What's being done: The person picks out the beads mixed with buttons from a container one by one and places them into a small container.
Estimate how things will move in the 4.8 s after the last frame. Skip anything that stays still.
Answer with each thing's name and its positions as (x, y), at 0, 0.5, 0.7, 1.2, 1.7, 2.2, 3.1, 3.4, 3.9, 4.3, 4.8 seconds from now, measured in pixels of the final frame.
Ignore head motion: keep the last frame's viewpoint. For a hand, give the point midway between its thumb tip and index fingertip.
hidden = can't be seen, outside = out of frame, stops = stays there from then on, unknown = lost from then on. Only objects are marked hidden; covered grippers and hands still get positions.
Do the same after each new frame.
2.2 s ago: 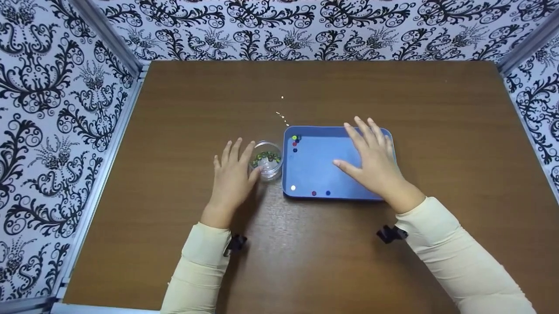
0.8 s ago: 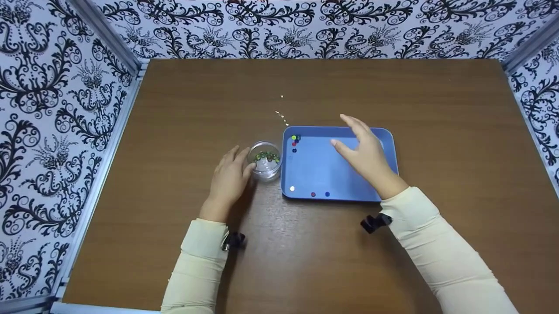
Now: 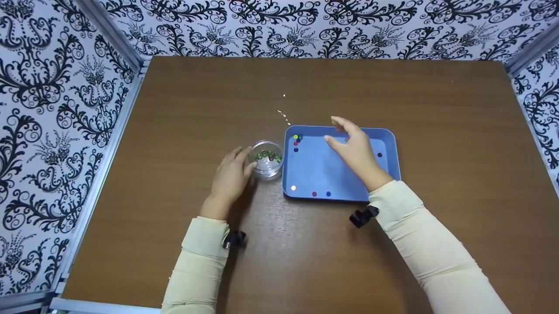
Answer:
right hand: (330, 129) (325, 128) (323, 130) (320, 132) (314, 136) (307, 138) (301, 139) stops

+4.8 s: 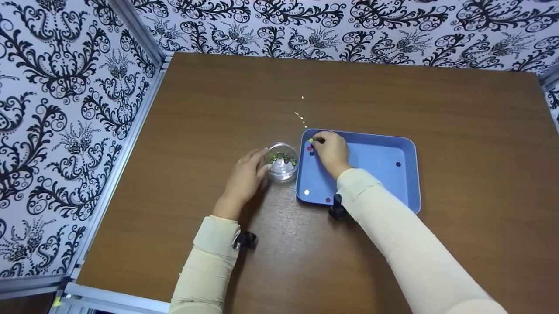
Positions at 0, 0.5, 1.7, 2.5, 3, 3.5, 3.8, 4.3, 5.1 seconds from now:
small green bead: (314, 141) (314, 140) (315, 141) (321, 139) (322, 140) (322, 139) (321, 140) (315, 141) (302, 144)
right hand: (315, 142) (316, 142) (317, 144) (323, 142) (325, 143) (325, 142) (324, 142) (319, 143) (303, 147)

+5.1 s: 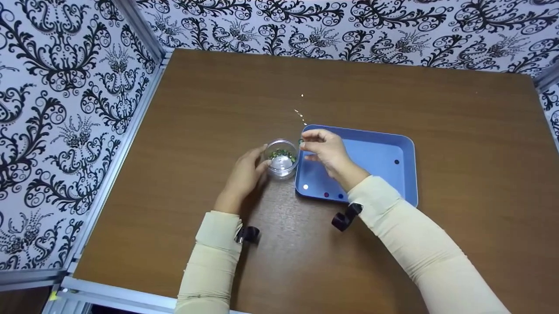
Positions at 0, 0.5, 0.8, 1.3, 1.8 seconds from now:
small green bead: (301, 140) (292, 142) (288, 144) (284, 147) hidden
right hand: (303, 143) (293, 145) (290, 148) (285, 151) (277, 155)

